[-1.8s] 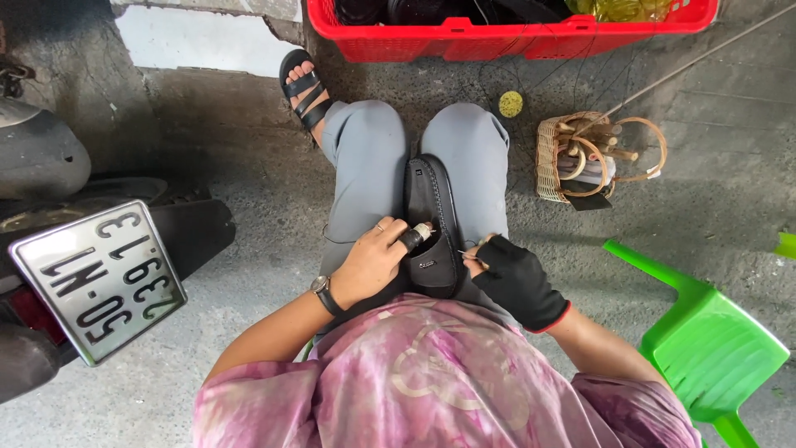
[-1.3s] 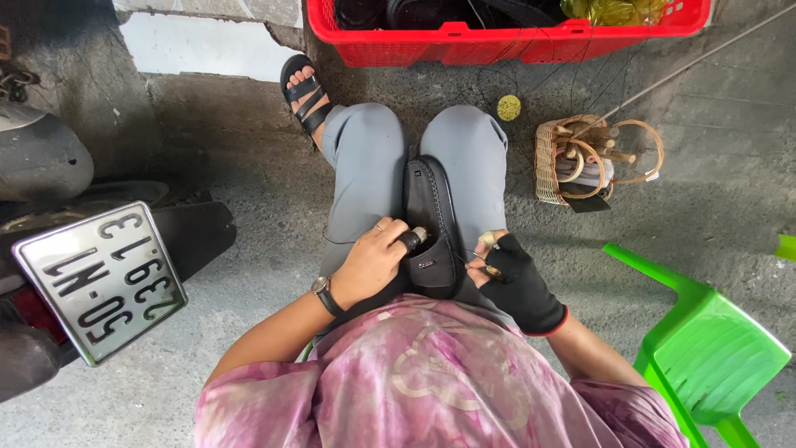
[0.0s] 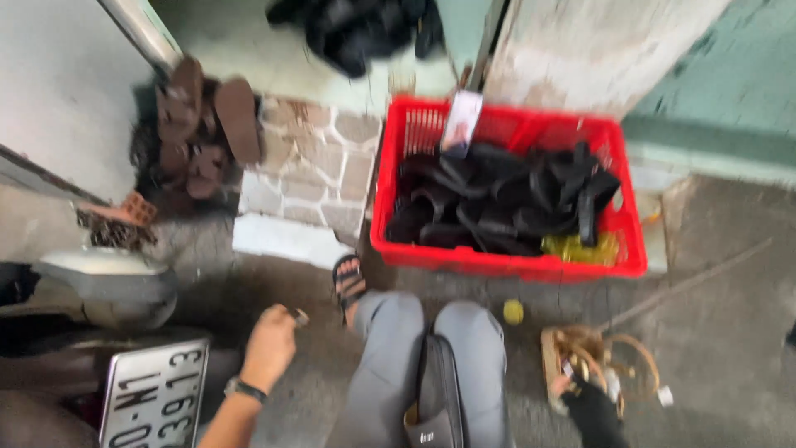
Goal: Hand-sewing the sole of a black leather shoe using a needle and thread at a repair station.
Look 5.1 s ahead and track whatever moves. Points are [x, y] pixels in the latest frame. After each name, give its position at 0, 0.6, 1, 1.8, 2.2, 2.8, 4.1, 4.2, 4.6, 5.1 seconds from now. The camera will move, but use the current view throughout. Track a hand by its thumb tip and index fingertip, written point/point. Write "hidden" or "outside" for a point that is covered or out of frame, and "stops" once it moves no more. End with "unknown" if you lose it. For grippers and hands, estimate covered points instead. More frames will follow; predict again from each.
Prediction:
black leather slide sandal: [438, 401] [438, 401] [438, 401] [442, 397] [444, 396] [447, 391] [444, 413] stops
wooden-handled stitching awl: hidden [496, 416] [493, 421] [486, 430] [489, 433] hidden outside outside [489, 445] [477, 442]
left hand: [289, 333]/[293, 329] [402, 421]/[398, 400] [432, 395]/[445, 421] outside/[437, 402] outside/[442, 402] outside/[432, 428] [439, 426]/[452, 418] [445, 431]/[449, 424] outside/[450, 426] [424, 432]/[418, 440]
right hand: [560, 386]/[563, 380] [484, 421]/[475, 386] [471, 425]/[453, 414] [495, 432]/[462, 425] outside/[465, 420] outside/[469, 425] outside/[467, 426] outside/[468, 428] outside/[469, 436] outside

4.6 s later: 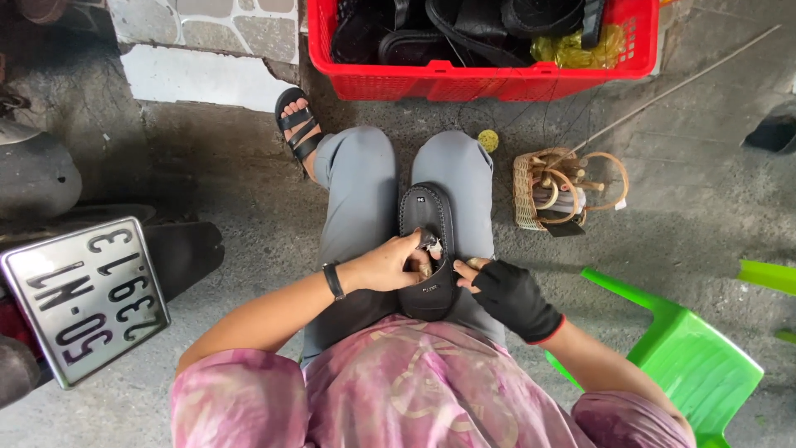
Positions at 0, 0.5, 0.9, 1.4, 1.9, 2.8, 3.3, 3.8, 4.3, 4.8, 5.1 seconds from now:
black leather slide sandal: [428, 250] [429, 247] [419, 247] [419, 243] [419, 243] [424, 238] [425, 240] [423, 237] [427, 239] [426, 235] [417, 233]
wooden-handled stitching awl: [473, 268] [459, 266] [450, 264] [568, 249] [466, 277] [474, 267] [461, 273] [462, 265] [468, 271] stops
black sewing thread: hidden hidden hidden hidden [390, 255] [359, 224] [358, 219] [342, 261] [349, 247] [341, 253] [348, 230]
left hand: [432, 279]/[432, 256] [406, 265]/[400, 273] [399, 268]/[392, 277] [263, 205]/[259, 208] [408, 264]/[382, 274] [445, 298]/[423, 239] [441, 300]/[418, 242] [436, 263]/[429, 249] [412, 263]/[423, 255] [411, 255]/[407, 261] [256, 196]/[264, 170]
right hand: [460, 279]/[453, 262] [496, 303]/[484, 286] [448, 273]/[450, 257] [560, 244]/[564, 250] [464, 261]/[451, 252] [478, 272]/[447, 258] [459, 281]/[446, 259] [454, 277]/[451, 252] [488, 301]/[456, 285] [452, 277]/[452, 274] [642, 241]/[630, 251]

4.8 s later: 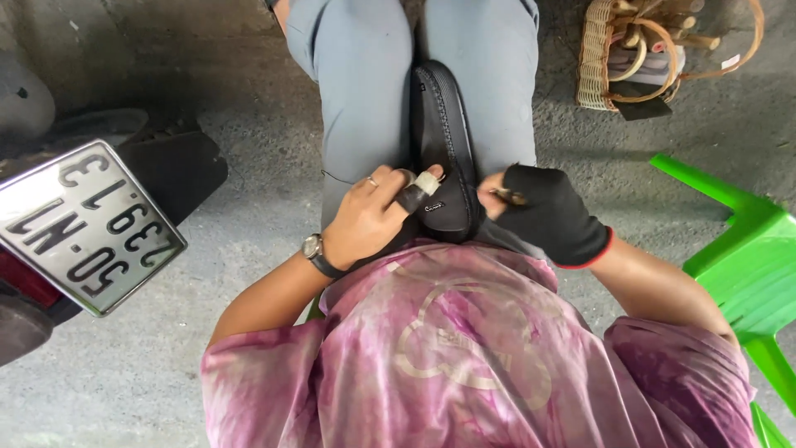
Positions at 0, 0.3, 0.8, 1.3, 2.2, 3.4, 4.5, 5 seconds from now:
black leather slide sandal: [444, 152] [432, 151] [432, 151] [437, 147] [446, 145] [462, 146] [443, 164] [443, 154]
wooden-handled stitching awl: [507, 195] [508, 191] [509, 183] [510, 174] [509, 172] [514, 176] [483, 213] [486, 181]
black sewing thread: [338, 178] [339, 152] [343, 146] [346, 141] [354, 142] hidden [331, 201] [326, 204]
left hand: [423, 184]/[419, 190] [199, 123]/[197, 82] [398, 159]/[414, 179] [463, 230]/[443, 146] [468, 228]/[442, 156] [464, 180]/[435, 182] [424, 190]/[422, 200] [415, 185]/[408, 207]
right hand: [481, 196]/[480, 193] [768, 145]/[739, 157] [498, 152]/[449, 153] [512, 184]/[482, 159] [524, 184]/[471, 167] [508, 191]/[505, 169] [469, 227]/[463, 215] [485, 183]/[487, 179]

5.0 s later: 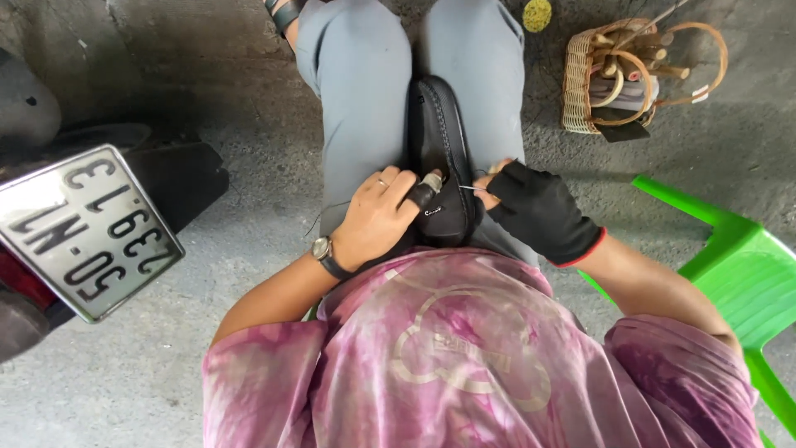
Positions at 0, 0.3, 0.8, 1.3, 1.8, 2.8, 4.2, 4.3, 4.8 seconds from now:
wooden-handled stitching awl: [480, 189] [586, 175] [485, 200] [473, 178] [495, 177] [483, 181] [480, 227] [477, 215] [491, 182]
black sewing thread: [331, 207] hidden hidden hidden [359, 139] hidden hidden hidden [335, 189]
left hand: [416, 187]/[409, 208] [345, 176]/[334, 170] [410, 179]/[402, 180] [351, 88]/[348, 123] [465, 226]/[434, 154] [435, 202]/[423, 193] [420, 175]/[417, 185] stops
right hand: [479, 190]/[481, 186] [571, 189]/[567, 179] [481, 183]/[456, 162] [474, 173]/[448, 159] [502, 184]/[458, 171] [478, 197]/[473, 169] [471, 237]/[458, 219] [466, 226]/[459, 217] [487, 186]/[493, 185]

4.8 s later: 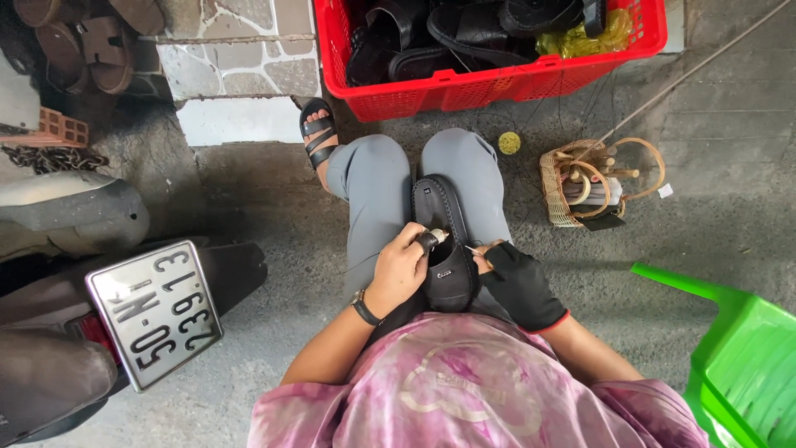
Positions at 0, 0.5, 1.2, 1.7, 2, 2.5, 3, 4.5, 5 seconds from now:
wooden-handled stitching awl: [478, 253] [484, 260] [456, 292] [455, 292] [454, 293] [454, 293] [454, 293] [508, 262] [593, 220]
black sewing thread: [354, 263] [354, 267] [358, 260] [359, 259] [358, 260] [357, 260] [357, 260] hidden [486, 242]
right hand: [475, 256]/[480, 255] [478, 261]/[476, 257] [447, 290]/[442, 284] [447, 289]/[442, 285] [447, 290]/[442, 285] [447, 290]/[442, 285] [443, 289]/[444, 285] [501, 265]/[501, 259] [584, 219]/[600, 210]

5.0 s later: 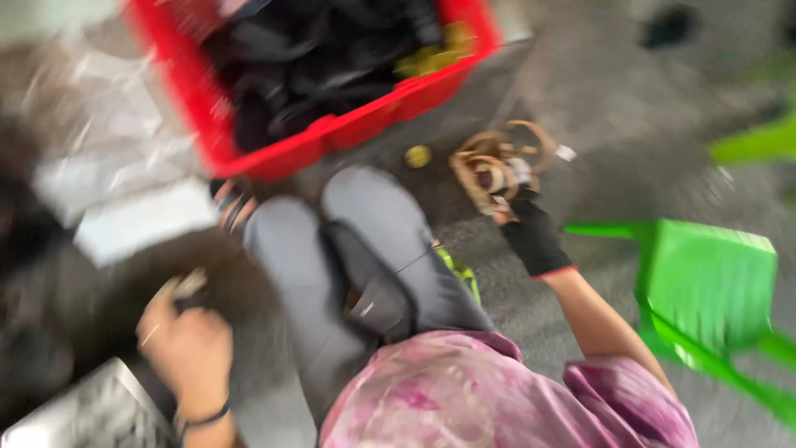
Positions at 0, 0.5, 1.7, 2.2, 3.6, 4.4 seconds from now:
black leather slide sandal: [371, 280] [371, 280] [371, 280] [370, 269] [385, 265] [390, 269]
wooden-handled stitching awl: [500, 209] [415, 272] [387, 272] [403, 267] [422, 264] [417, 267]
black sewing thread: [413, 263] [289, 291] hidden [296, 280] [292, 283] [302, 317]
left hand: [202, 315]/[179, 289] [361, 292]/[340, 300] [275, 244]/[288, 277] [395, 306]/[363, 262] [372, 292]/[351, 301] [397, 299]/[380, 272]
right hand: [493, 211]/[503, 199] [407, 285]/[386, 261] [381, 272]/[367, 262] [409, 273]/[386, 267] [428, 268]/[418, 261] [422, 280]/[402, 268]

